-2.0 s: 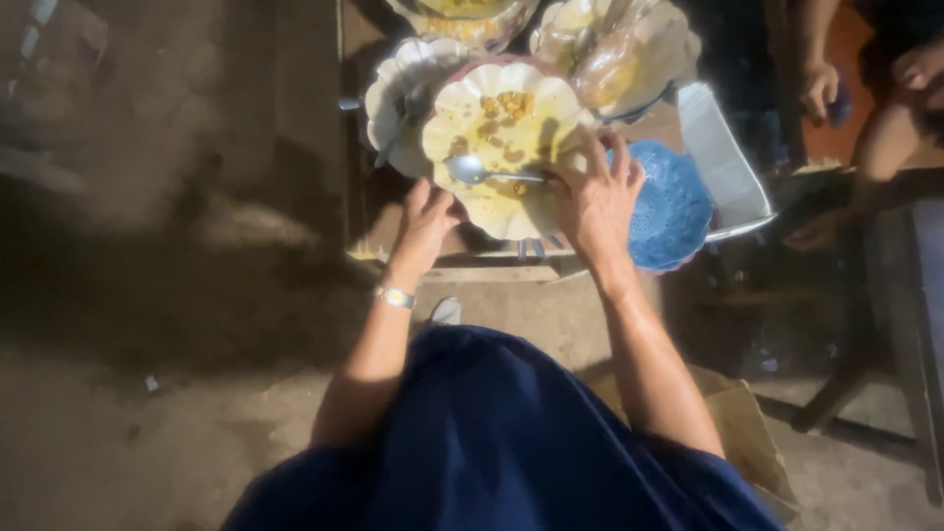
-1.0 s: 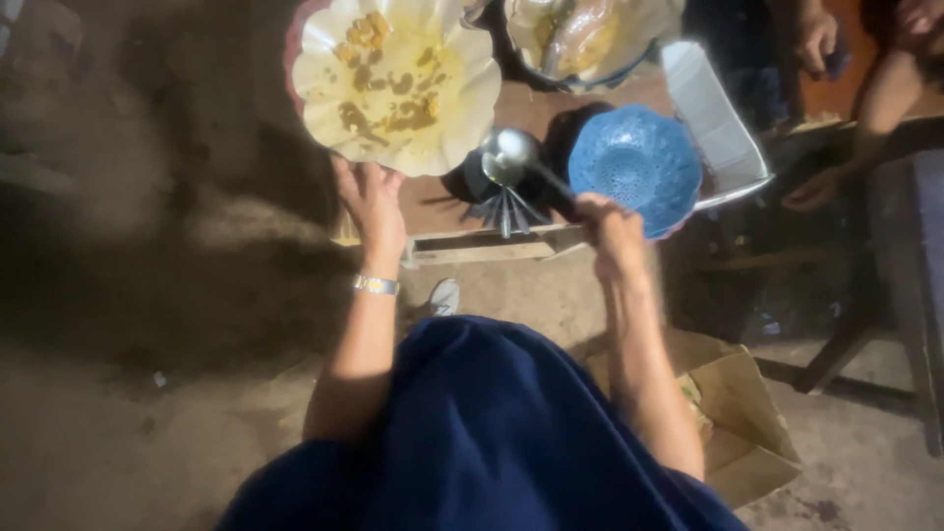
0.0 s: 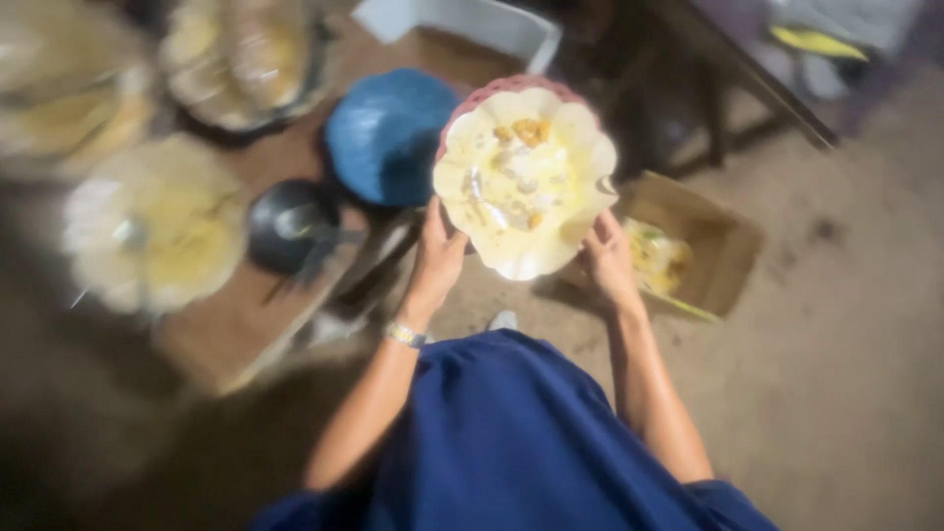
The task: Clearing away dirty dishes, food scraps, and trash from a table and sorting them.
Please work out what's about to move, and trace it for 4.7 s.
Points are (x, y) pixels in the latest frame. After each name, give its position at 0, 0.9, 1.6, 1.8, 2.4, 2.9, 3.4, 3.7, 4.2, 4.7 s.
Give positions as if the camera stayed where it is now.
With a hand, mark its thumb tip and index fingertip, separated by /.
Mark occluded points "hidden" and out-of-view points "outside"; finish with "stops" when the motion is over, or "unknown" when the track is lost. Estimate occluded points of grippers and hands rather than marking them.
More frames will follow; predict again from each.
soiled scalloped paper plate liner: (524, 180) (632, 360) stops
red woven plastic plate: (518, 164) (629, 359) (683, 204) (682, 190) (637, 139) (574, 147) hidden hidden hidden hidden
stack of blue plastic plates: (394, 137) (394, 137) (394, 137) (513, 129) (521, 127) (551, 130) (545, 123) (547, 124) (534, 124) (550, 119)
left hand: (469, 221)/(454, 188) (607, 309)/(607, 278) (512, 207)/(490, 199) (511, 175)/(476, 169) (498, 167)/(491, 162) (517, 171)/(511, 164) (522, 180)/(501, 169) (605, 227)/(641, 222) (366, 137)/(378, 130) (210, 112)/(199, 93)
right hand: (580, 231)/(575, 204) (630, 391)/(630, 382) (668, 256)/(673, 251) (671, 239)/(673, 237) (638, 186)/(642, 173) (598, 189)/(590, 177) (600, 168)/(597, 161) (604, 143)/(635, 125) (561, 100)/(591, 80) (313, 113)/(309, 108)

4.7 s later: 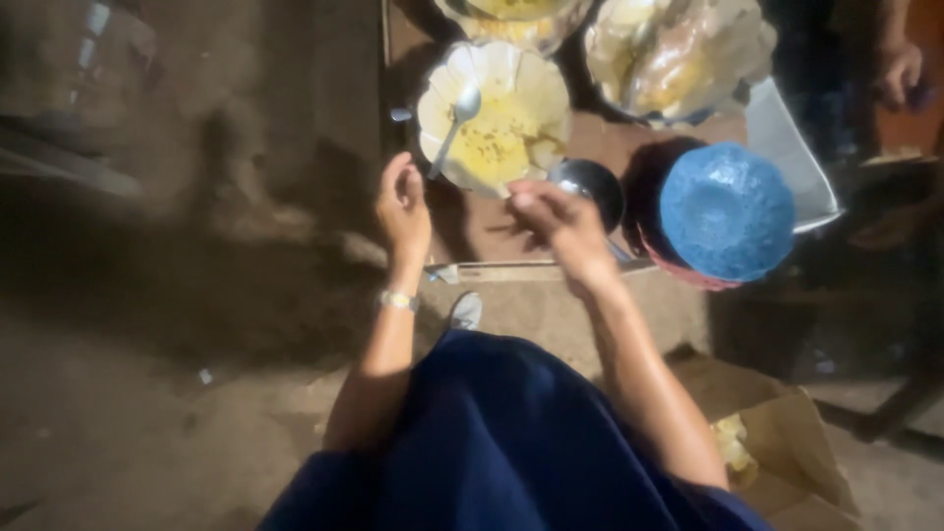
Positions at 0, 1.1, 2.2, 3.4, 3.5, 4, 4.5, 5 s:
metal spoon: (453, 130) (497, 151) hidden hidden hidden hidden hidden hidden
soiled scalloped paper plate liner: (494, 118) (492, 118) (757, 323) (739, 443) stops
blue plastic plate: hidden hidden (738, 320) (768, 439) (785, 403) (774, 221) (734, 208) (734, 208)
left hand: (415, 173)/(409, 155) (428, 151)/(413, 125) (676, 314)/(680, 286) (708, 413)/(708, 389) (712, 407)/(713, 382) (626, 262)/(633, 247) (458, 193)/(436, 166) (438, 172)/(432, 158)
right hand: (522, 201)/(513, 190) (491, 185)/(490, 190) (805, 417)/(790, 386) (770, 480)/(762, 471) (786, 456)/(770, 452) (826, 274)/(806, 267) (704, 214)/(711, 197) (570, 141)/(565, 127)

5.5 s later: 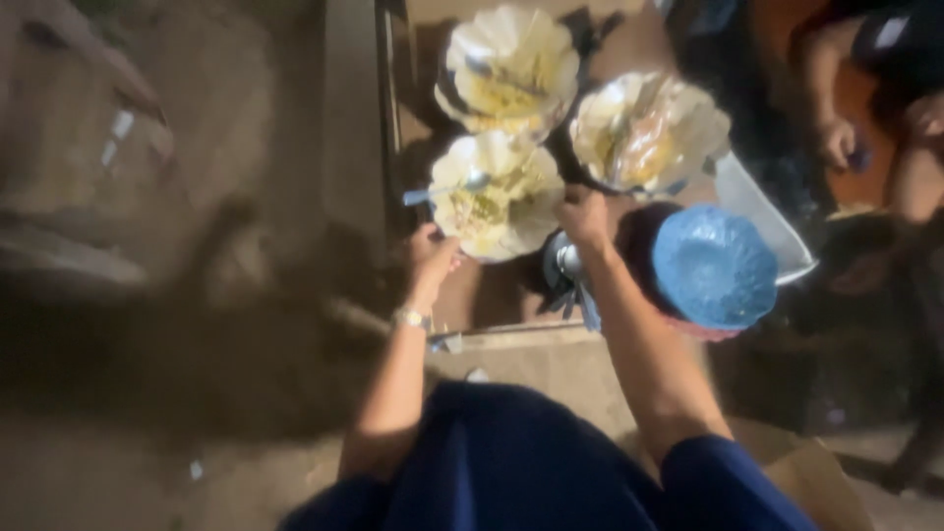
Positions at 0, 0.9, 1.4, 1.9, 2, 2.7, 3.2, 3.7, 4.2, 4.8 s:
metal spoon: (450, 189) (513, 200) (558, 197) (622, 230) (613, 258) hidden hidden hidden hidden hidden
soiled scalloped paper plate liner: (496, 195) (555, 172) (539, 177) (495, 172) (498, 174) (707, 274) (801, 522) (757, 508) stops
blue plastic plate: hidden hidden hidden (481, 176) (483, 178) (662, 268) (757, 504) (759, 514) (826, 330) (716, 238)
left hand: (456, 238)/(449, 226) (498, 244)/(536, 254) (535, 264)/(496, 243) (493, 249)/(454, 228) (491, 251)/(459, 225) (637, 310)/(642, 287) (747, 456)/(734, 403) (768, 487)/(760, 448) (745, 404)/(745, 383) (497, 254)/(487, 242)
right hand: (560, 202)/(559, 192) (500, 245)/(529, 244) (578, 230)/(582, 232) (644, 264)/(638, 277) (635, 284)/(628, 290) (761, 335)/(749, 321) outside outside (899, 400)/(886, 385) (785, 286)/(794, 273)

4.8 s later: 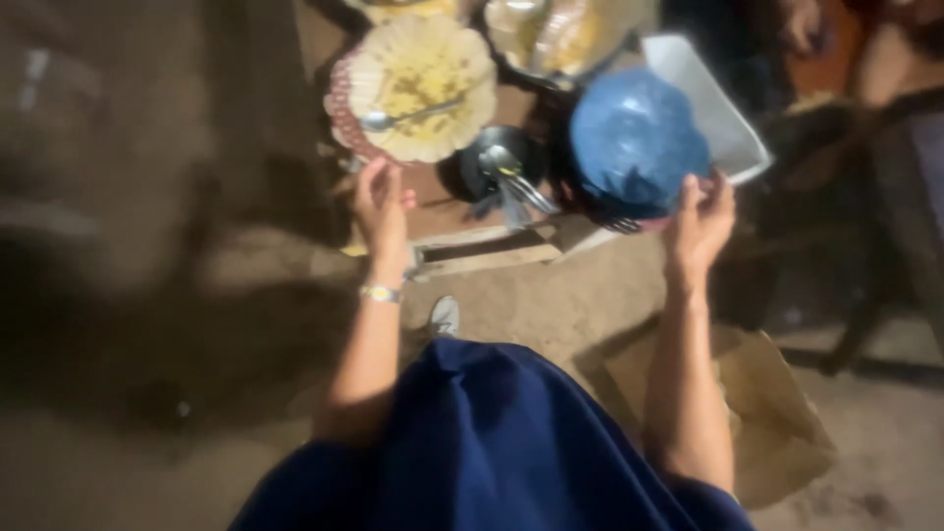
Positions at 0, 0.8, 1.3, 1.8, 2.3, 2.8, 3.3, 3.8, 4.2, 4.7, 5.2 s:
metal spoon: (409, 115) (397, 121) (434, 96) (426, 86) (476, 63) (544, 166) hidden hidden hidden hidden hidden
soiled scalloped paper plate liner: (420, 87) (423, 94) (427, 97) (430, 99) (428, 94) (430, 86) (576, 159) (704, 316) (696, 405) (724, 413) (724, 413)
red woven plastic plate: (398, 97) (397, 103) (402, 102) (406, 104) (405, 107) (407, 107) (559, 173) (709, 321) (715, 401) (703, 407) (721, 302)
left hand: (395, 170)/(387, 159) (344, 140)/(340, 122) (336, 121)/(337, 108) (341, 116)/(330, 105) (341, 135)/(335, 121) (344, 152)/(333, 136) (480, 187)/(468, 162) (644, 292)/(641, 267) (683, 348)/(681, 315) (669, 340)/(668, 315) (670, 316)/(653, 285)
right hand: (687, 180)/(699, 166) (439, 119)/(431, 96) (477, 105)/(484, 98) (472, 104)/(472, 105) (520, 109)/(516, 106) (583, 189)/(577, 190) (670, 210)/(660, 198) (772, 357)/(773, 332) (738, 446)/(734, 433) (712, 448)/(709, 441) (770, 350)/(769, 322)

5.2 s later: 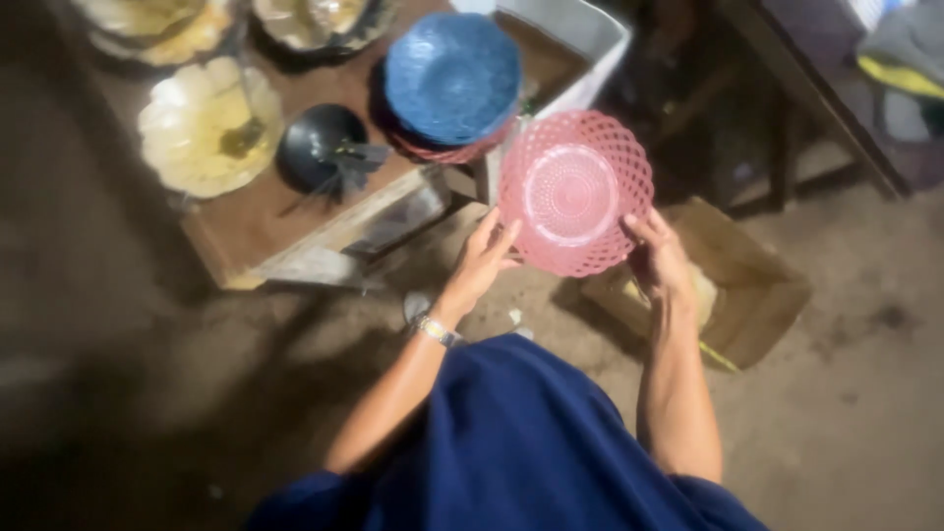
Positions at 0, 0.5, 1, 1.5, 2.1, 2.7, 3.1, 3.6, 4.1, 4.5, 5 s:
blue plastic plate: (451, 78) (451, 78) (459, 82) (449, 52) (457, 98) (452, 78) stops
red woven plastic plate: (575, 193) (620, 83) (601, 120) (601, 100) (467, 107) hidden hidden hidden hidden hidden hidden
soiled scalloped paper plate liner: (211, 128) (211, 128) (211, 128) (211, 128) (211, 128) (211, 128) (211, 128) (233, 126) (212, 130) stops
left hand: (515, 226)/(503, 204) (437, 191)/(436, 175) (454, 118)/(417, 135) (443, 104)/(432, 105) (452, 141)/(438, 136) (334, 244)/(344, 245) (207, 216)/(197, 219) (200, 179)/(210, 168) (193, 178)/(194, 176) (182, 179)/(185, 165) (181, 163)/(176, 166)
right hand: (626, 219)/(623, 192) (635, 141)/(643, 140) (627, 165)/(637, 161) (626, 152)/(640, 142) (520, 146)/(520, 122) (450, 79)/(451, 58) (275, 113)/(276, 99) (288, 96)/(295, 86) (263, 97)/(265, 87) (263, 101)/(272, 90) (267, 100)/(280, 84)

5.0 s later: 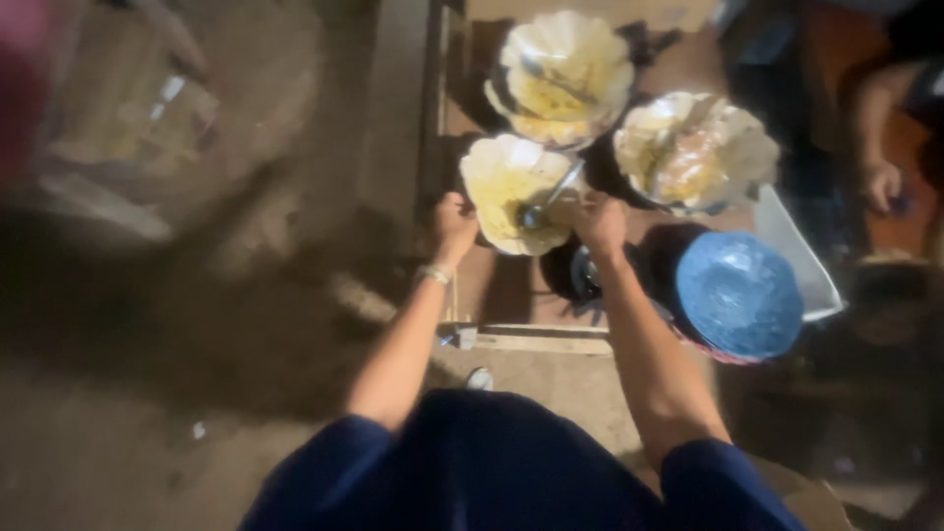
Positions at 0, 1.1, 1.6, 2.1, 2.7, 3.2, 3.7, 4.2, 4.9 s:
metal spoon: (553, 196) (762, 350) outside outside outside outside outside (880, 419) (645, 291)
soiled scalloped paper plate liner: (522, 193) (725, 330) (905, 515) outside outside outside outside hidden hidden
blue plastic plate: hidden hidden hidden outside outside outside (825, 364) (761, 297) (761, 297)
left hand: (479, 206)/(472, 205) (664, 304)/(663, 296) (810, 456)/(820, 448) outside/(804, 525) outside (803, 524)/(814, 493) (761, 400)/(756, 369) (743, 384)/(719, 338) (463, 238)/(463, 241)
right hand: (576, 204)/(589, 196) (809, 333)/(807, 323) outside outside outside outside outside (933, 478)/(923, 468) (690, 285)/(691, 273)

